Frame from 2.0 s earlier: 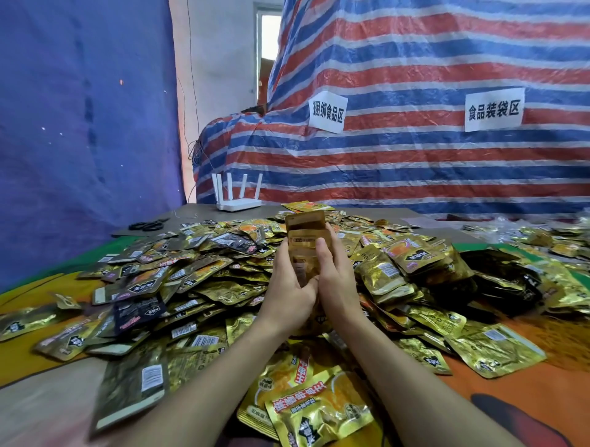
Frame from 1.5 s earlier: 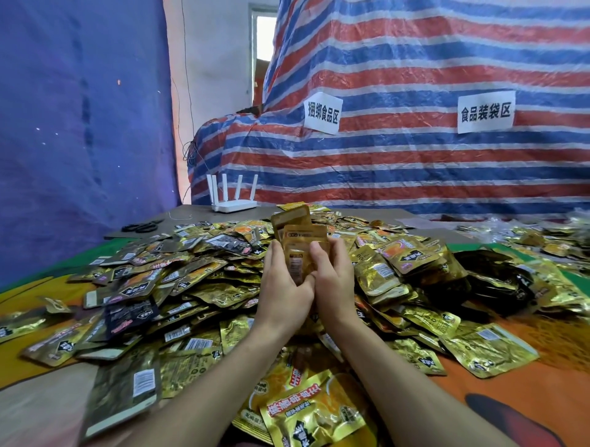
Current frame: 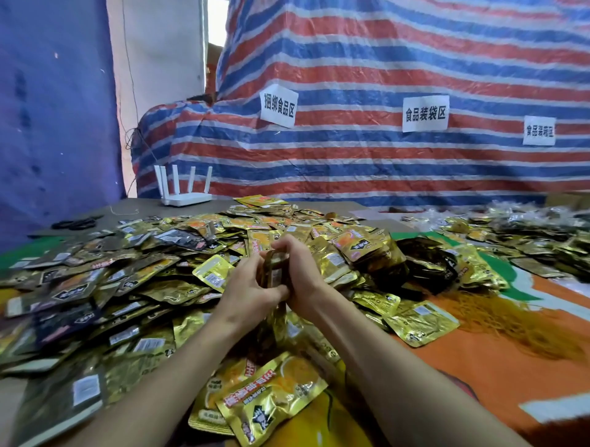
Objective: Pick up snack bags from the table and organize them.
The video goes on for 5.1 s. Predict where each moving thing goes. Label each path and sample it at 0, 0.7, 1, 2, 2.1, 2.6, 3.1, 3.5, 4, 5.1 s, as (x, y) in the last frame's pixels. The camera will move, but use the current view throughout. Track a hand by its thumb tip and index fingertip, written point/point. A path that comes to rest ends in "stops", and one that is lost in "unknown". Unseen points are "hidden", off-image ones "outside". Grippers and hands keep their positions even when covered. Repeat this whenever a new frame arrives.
stack of gold snack bags: (275, 281) (257, 288) (254, 286) (241, 274) (242, 279) (251, 285) (219, 267) (241, 261) (238, 264) (387, 232)
yellow rubber band: hidden hidden hidden (264, 260) (268, 260) (291, 260) (260, 273) (247, 262) hidden hidden
left hand: (292, 291)/(284, 271) (276, 298)/(275, 275) (269, 296)/(275, 272) (258, 282)/(274, 270) (257, 284)/(268, 275) (265, 287)/(278, 261) (231, 251)/(228, 251) (253, 251)/(266, 253) (255, 248)/(270, 246) (260, 252)/(272, 264)
right hand: (269, 245)/(260, 256) (468, 320)/(463, 322) (481, 322)/(486, 327) (272, 257)/(274, 247) (277, 262)/(273, 251) (313, 258)/(298, 243) (258, 284)/(263, 249) (241, 285)/(251, 242) (245, 298)/(258, 261) (385, 228)/(392, 232)

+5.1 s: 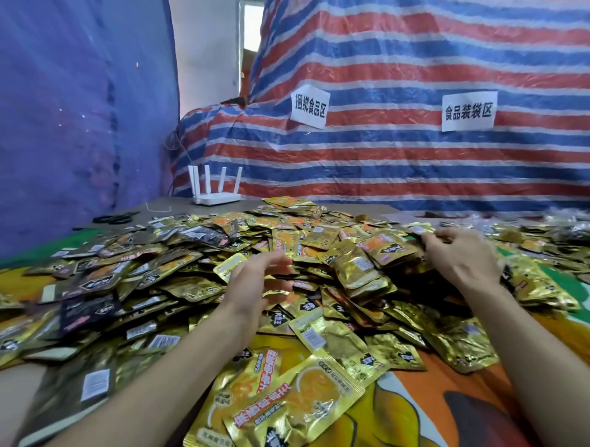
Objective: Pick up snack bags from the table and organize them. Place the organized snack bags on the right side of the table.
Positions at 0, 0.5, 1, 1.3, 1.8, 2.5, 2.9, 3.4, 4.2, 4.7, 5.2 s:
stack of gold and black snack bags: hidden hidden (289, 408) (242, 380) (211, 325) (266, 265) (262, 273) (304, 287) (274, 275) (283, 270) (293, 286)
left hand: (282, 251)/(293, 265) (334, 312)/(298, 319) (322, 410)/(271, 333) (274, 376)/(257, 342) (238, 300)/(225, 288) (258, 249)/(263, 243) (259, 256)/(258, 246) (315, 281)/(302, 262) (289, 276)/(281, 259) (301, 274)/(277, 237) (319, 295)/(299, 259)
right hand: (424, 231)/(431, 236) (346, 246)/(355, 254) (310, 340)/(360, 326) (299, 357)/(350, 332) (356, 308)/(359, 308) (313, 239)/(306, 242) (315, 242)/(305, 244) (329, 225)/(321, 218) (329, 251)/(327, 241) (311, 263)/(289, 259) (329, 237)/(285, 257)

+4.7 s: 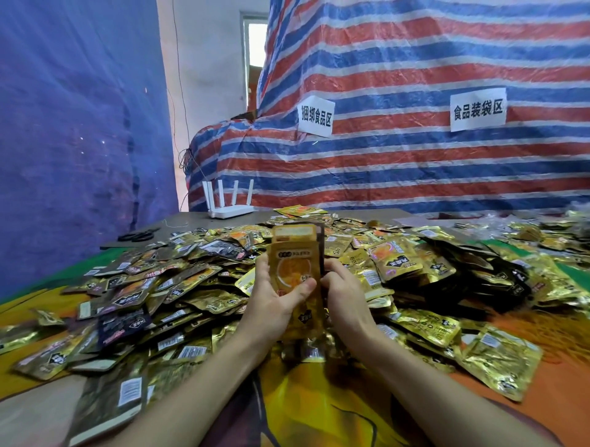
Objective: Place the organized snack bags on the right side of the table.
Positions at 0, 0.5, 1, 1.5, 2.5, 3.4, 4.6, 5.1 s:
stack of gold and black snack bags: (298, 281) (308, 297) (312, 310) (309, 318) (298, 310) (289, 307) (262, 282) (274, 281)
yellow rubber band: hidden hidden hidden hidden (421, 283) (324, 288) (286, 290) (286, 280)
left hand: (316, 284)/(291, 249) (333, 303)/(313, 269) (328, 313)/(335, 303) (332, 332)/(330, 310) (327, 320)/(324, 289) (309, 308)/(321, 284) (283, 258)/(295, 261) (287, 259)/(309, 250)
right hand: (324, 272)/(303, 269) (340, 248)/(300, 268) (325, 256)/(316, 262) (473, 299)/(467, 304) (422, 275)/(423, 287) (331, 287)/(331, 292) (275, 314)/(286, 266) (278, 312)/(288, 267)

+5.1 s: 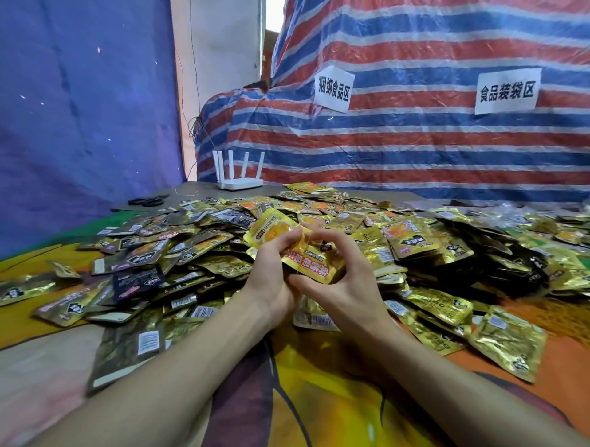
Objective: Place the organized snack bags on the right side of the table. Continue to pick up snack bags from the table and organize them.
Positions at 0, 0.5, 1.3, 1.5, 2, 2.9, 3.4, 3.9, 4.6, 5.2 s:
stack of gold and black snack bags: (293, 246) (298, 246) (437, 222) (435, 221) (429, 220) (429, 220) hidden hidden hidden hidden
stack of gold snack bags: hidden hidden hidden hidden hidden (300, 252) (299, 226) (309, 221) (333, 242) (329, 247)
left hand: (304, 228)/(326, 221) (317, 236)/(330, 237) (271, 233)/(274, 226) (292, 226)/(290, 223) (235, 325)/(262, 262) (244, 253)/(249, 253) (249, 190)/(254, 198) (271, 189)/(274, 191) (323, 224)/(309, 218) (332, 272)/(313, 216)
right hand: (292, 279)/(306, 235) (293, 284)/(310, 235) (407, 229)/(441, 214) (365, 228)/(388, 207) (355, 312)/(324, 278) (325, 239)/(334, 232) (351, 228)/(344, 219) (372, 214)/(365, 207) (359, 234)/(331, 245) (357, 216)/(328, 243)

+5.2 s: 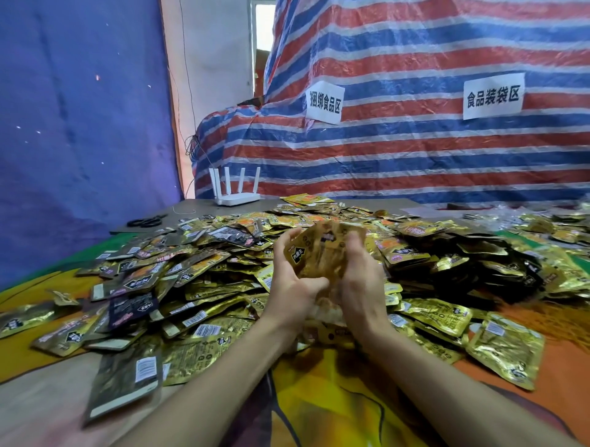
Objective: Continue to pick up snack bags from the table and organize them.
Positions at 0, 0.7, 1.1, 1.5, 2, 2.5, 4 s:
stack of gold snack bags: (323, 263) (324, 283) (321, 279) (323, 282) (323, 289) (321, 292) (304, 286)
left hand: (326, 287)/(305, 232) (335, 292)/(318, 258) (333, 291)/(314, 260) (330, 287)/(328, 268) (340, 290)/(349, 280) (344, 295)/(347, 281) (324, 286)/(329, 278)
right hand: (347, 231)/(322, 258) (344, 232)/(320, 249) (352, 232)/(325, 257) (339, 240)/(344, 240) (333, 238)/(332, 241) (476, 287)/(460, 282) (329, 264)/(331, 265)

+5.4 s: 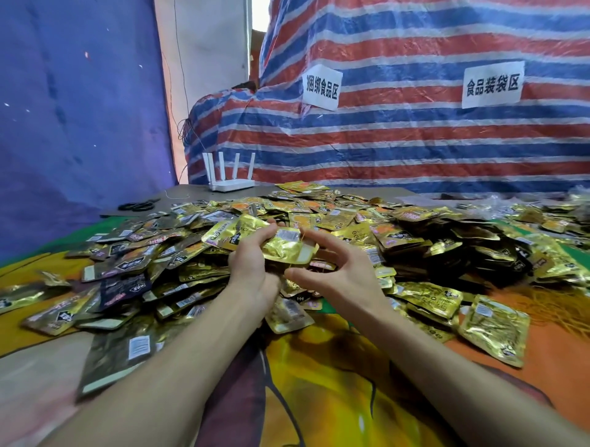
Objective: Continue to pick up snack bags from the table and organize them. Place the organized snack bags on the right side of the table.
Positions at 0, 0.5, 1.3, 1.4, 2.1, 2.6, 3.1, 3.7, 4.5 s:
stack of gold snack bags: (269, 242) (289, 242) (300, 239) (315, 223) (363, 219) (389, 216) stops
stack of gold snack bags: hidden hidden hidden hidden hidden (269, 295) (277, 277) (298, 251) (263, 250)
left hand: (281, 228)/(285, 225) (295, 225)/(314, 218) (316, 224)/(331, 238) (309, 216)/(323, 232) (275, 224)/(289, 228) (249, 305)/(266, 280) (273, 299)/(265, 265) (287, 241)/(273, 235) (272, 217)/(279, 213)
right hand: (286, 273)/(299, 227) (292, 273)/(306, 229) (300, 278)/(318, 231) (314, 255)/(335, 213) (345, 213)/(359, 202) (254, 328)/(276, 283) (294, 283)/(280, 271) (309, 244)/(308, 239) (262, 273)/(264, 252)

